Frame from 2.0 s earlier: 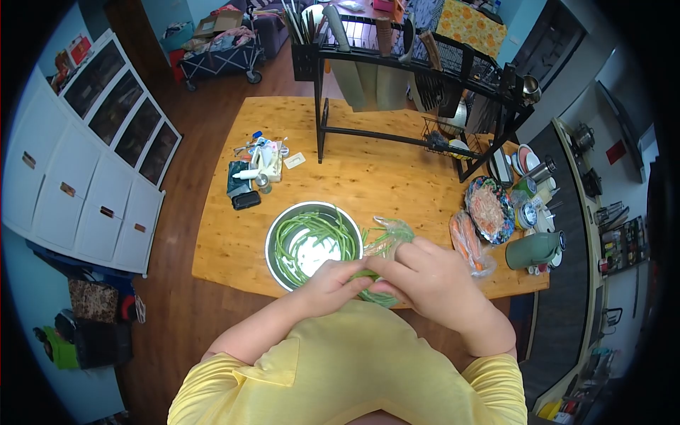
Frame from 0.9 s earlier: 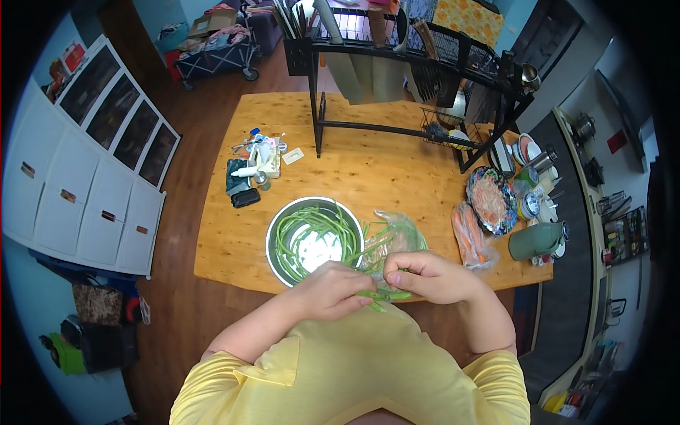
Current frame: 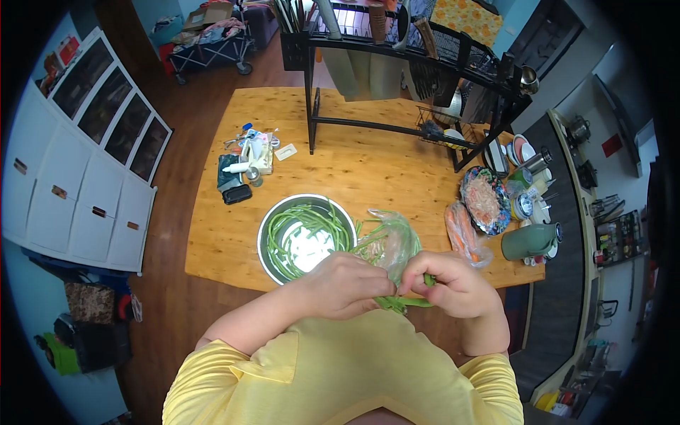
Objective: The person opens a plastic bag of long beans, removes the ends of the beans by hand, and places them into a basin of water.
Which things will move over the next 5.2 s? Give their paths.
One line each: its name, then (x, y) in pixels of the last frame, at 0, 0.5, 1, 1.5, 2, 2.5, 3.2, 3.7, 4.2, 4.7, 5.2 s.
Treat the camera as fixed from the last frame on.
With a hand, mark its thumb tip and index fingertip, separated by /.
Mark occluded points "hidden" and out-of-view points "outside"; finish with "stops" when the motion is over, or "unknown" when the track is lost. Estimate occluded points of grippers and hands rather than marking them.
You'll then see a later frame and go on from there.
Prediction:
bunch of long green beans: (391, 301) (392, 305) (346, 250) (322, 241) (340, 222) (325, 257) (314, 242) (302, 226) (301, 223) (322, 235) (315, 252)
left hand: (370, 301)/(387, 293) (376, 308)/(384, 298) (340, 260)/(351, 250) (271, 186)/(305, 200) (343, 256)/(345, 216) (287, 214)/(300, 232) (328, 289)/(325, 263) (309, 234)/(307, 221) (305, 232)/(308, 229) (325, 251)/(322, 236) (334, 265)/(336, 253)
right hand: (413, 301)/(403, 289) (411, 308)/(408, 299) (409, 229)/(408, 249) (343, 271)/(348, 250) (331, 234)/(333, 238) (342, 283)/(338, 259) (333, 254)/(341, 245) (342, 229)/(339, 214) (368, 199)/(359, 190) (333, 225)/(328, 203) (311, 252)/(305, 244)

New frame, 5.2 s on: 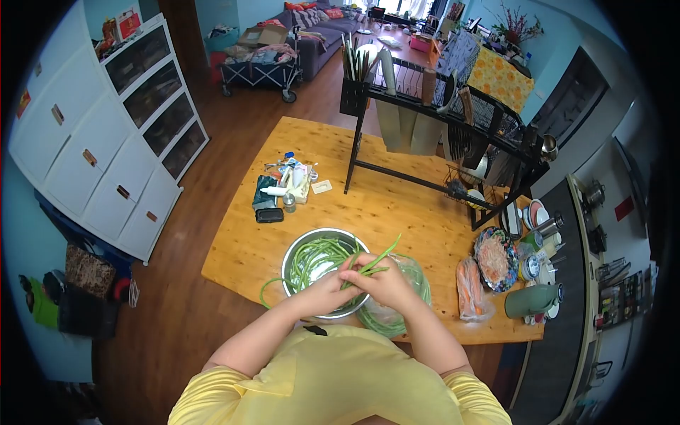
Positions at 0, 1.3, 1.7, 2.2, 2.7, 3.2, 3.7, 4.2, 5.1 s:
bunch of long green beans: (348, 276) (342, 281) (341, 282) (342, 277) (338, 272) (347, 270) (344, 284) (345, 291) (326, 260)
left hand: (362, 291)/(364, 281) (347, 287)/(351, 287) (349, 289)/(352, 294) (349, 284)/(353, 284) (349, 275)/(348, 275) (359, 273)/(360, 274) (361, 289)/(355, 292) (358, 296)/(351, 297) (285, 236)/(303, 244)
right hand: (348, 275)/(343, 267) (386, 273)/(376, 280) (397, 264)/(388, 275) (357, 284)/(359, 278) (357, 287)/(356, 290) (376, 277)/(368, 285) (416, 258)/(416, 272) (368, 292)/(368, 291) (397, 264)/(393, 283)

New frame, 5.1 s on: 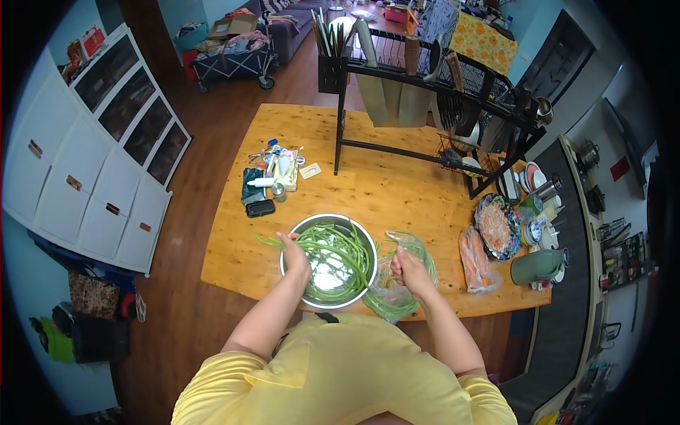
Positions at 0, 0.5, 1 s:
bunch of long green beans: (324, 249) (334, 241) (340, 239)
left hand: (278, 230)/(297, 236) (303, 237)/(311, 248) (376, 298)/(385, 285)
right hand: (399, 247)/(397, 268) (410, 246)/(407, 259) (388, 277)/(389, 277)

